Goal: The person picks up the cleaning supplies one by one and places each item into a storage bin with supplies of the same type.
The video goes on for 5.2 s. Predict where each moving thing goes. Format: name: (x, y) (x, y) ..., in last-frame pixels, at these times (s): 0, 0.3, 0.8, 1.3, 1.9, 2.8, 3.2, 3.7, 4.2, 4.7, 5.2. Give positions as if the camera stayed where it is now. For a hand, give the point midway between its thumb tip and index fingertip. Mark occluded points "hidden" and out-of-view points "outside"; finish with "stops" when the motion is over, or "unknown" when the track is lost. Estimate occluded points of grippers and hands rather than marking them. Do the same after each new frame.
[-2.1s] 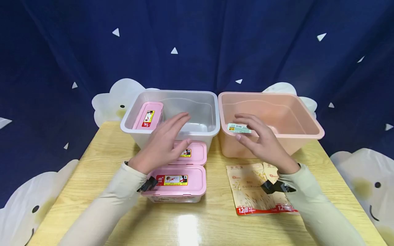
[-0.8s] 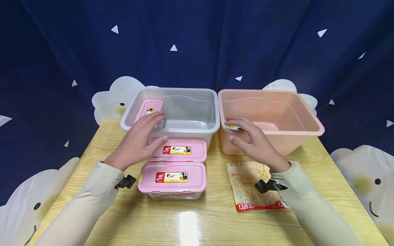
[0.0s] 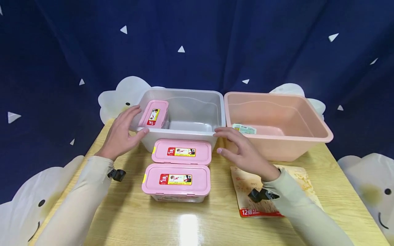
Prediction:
left hand: (146, 119) (141, 119) (139, 115) (141, 117) stops
right hand: (217, 143) (213, 147) (206, 159) (201, 165) (201, 169) (199, 178) (197, 184) (195, 185) (187, 185) (178, 184) (173, 182)

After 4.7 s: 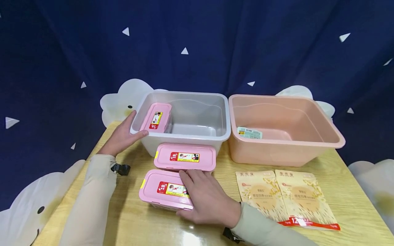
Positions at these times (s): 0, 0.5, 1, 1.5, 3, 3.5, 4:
pink-lidded plastic box: (175, 191) (172, 191) (171, 190) (172, 190) (188, 189) (206, 175) (206, 169)
right hand: (181, 191) (176, 189) (176, 190) (175, 190) (197, 189) (216, 175) (218, 170)

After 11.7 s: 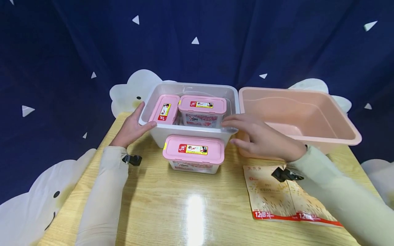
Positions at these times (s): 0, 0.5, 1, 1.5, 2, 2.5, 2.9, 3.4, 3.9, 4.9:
right hand: (227, 134) (209, 152) (200, 154) (196, 159) (195, 163) (191, 160) (189, 157) (190, 159) (193, 162) (195, 160)

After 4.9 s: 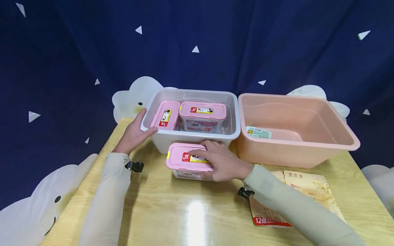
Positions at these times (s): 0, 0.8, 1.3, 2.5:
pink-lidded plastic box: (196, 161) (198, 165) (199, 165) (207, 152)
right hand: (196, 164) (197, 168) (197, 167) (210, 156)

